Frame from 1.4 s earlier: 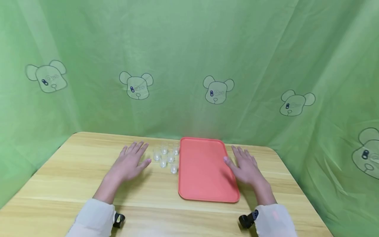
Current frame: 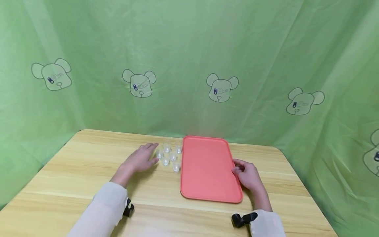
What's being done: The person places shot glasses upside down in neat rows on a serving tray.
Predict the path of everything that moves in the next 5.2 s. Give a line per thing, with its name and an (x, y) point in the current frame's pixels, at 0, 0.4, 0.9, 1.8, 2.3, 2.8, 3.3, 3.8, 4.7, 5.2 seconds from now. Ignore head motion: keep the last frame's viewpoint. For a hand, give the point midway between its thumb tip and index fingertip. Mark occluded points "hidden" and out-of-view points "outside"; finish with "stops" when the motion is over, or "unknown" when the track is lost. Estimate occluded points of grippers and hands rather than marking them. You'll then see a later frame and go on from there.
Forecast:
clear shot glass: (159, 153) (159, 153) (159, 152) (159, 152) (157, 146) (159, 134) (173, 129) (189, 132) (209, 141) (212, 145)
left hand: (168, 150) (168, 150) (170, 155) (170, 156) (168, 150) (169, 141) (182, 136) (197, 138) (213, 147) (219, 149)

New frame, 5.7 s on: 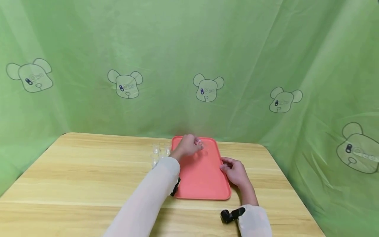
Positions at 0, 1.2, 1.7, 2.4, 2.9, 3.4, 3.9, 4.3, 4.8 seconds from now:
clear shot glass: (203, 147) (207, 152) stops
left hand: (210, 146) (218, 150) (220, 150) (218, 140) (204, 139) (184, 145) (171, 152) (166, 154) (167, 158)

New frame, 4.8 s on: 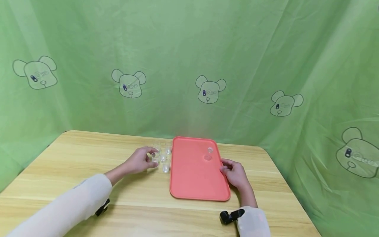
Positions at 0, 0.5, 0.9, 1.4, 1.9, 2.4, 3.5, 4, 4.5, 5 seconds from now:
clear shot glass: (155, 159) (155, 159) (155, 159) (155, 159) (156, 159) (156, 156) (168, 140) (180, 136) (188, 139) (192, 139)
left hand: (168, 158) (168, 160) (167, 163) (167, 163) (166, 164) (167, 161) (177, 147) (189, 143) (197, 145) (198, 146)

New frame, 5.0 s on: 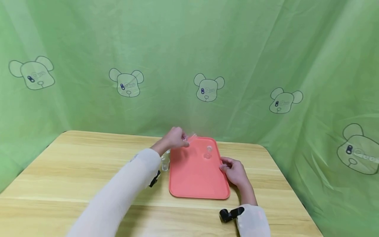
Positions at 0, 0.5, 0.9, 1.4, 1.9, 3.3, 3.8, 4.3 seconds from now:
clear shot glass: (191, 138) (193, 140) (194, 142) (196, 146) (195, 148) (198, 152) stops
left hand: (197, 145) (199, 146) (200, 146) (202, 145) (204, 147) (209, 150) (206, 142) (192, 136)

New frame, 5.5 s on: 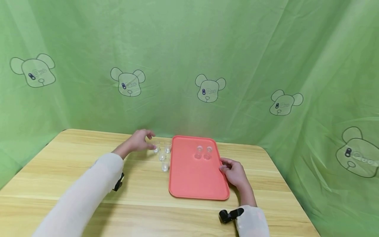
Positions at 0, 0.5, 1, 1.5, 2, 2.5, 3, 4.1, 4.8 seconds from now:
clear shot glass: (156, 147) (156, 147) (155, 146) (155, 147) (156, 146) (156, 142) (160, 136) (177, 134) (183, 137)
left hand: (165, 141) (166, 145) (167, 148) (167, 151) (167, 152) (167, 146) (169, 142) (184, 139) (189, 141)

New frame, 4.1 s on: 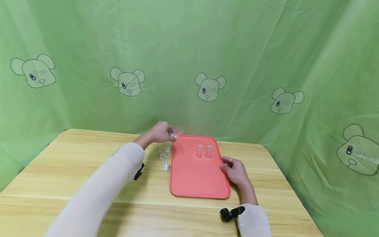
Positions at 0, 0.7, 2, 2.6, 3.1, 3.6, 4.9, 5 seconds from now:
clear shot glass: (177, 133) (184, 136) (186, 144) (188, 148) (188, 150) stops
left hand: (185, 139) (190, 140) (196, 141) (198, 146) (198, 148) (198, 148) (183, 148) (180, 149)

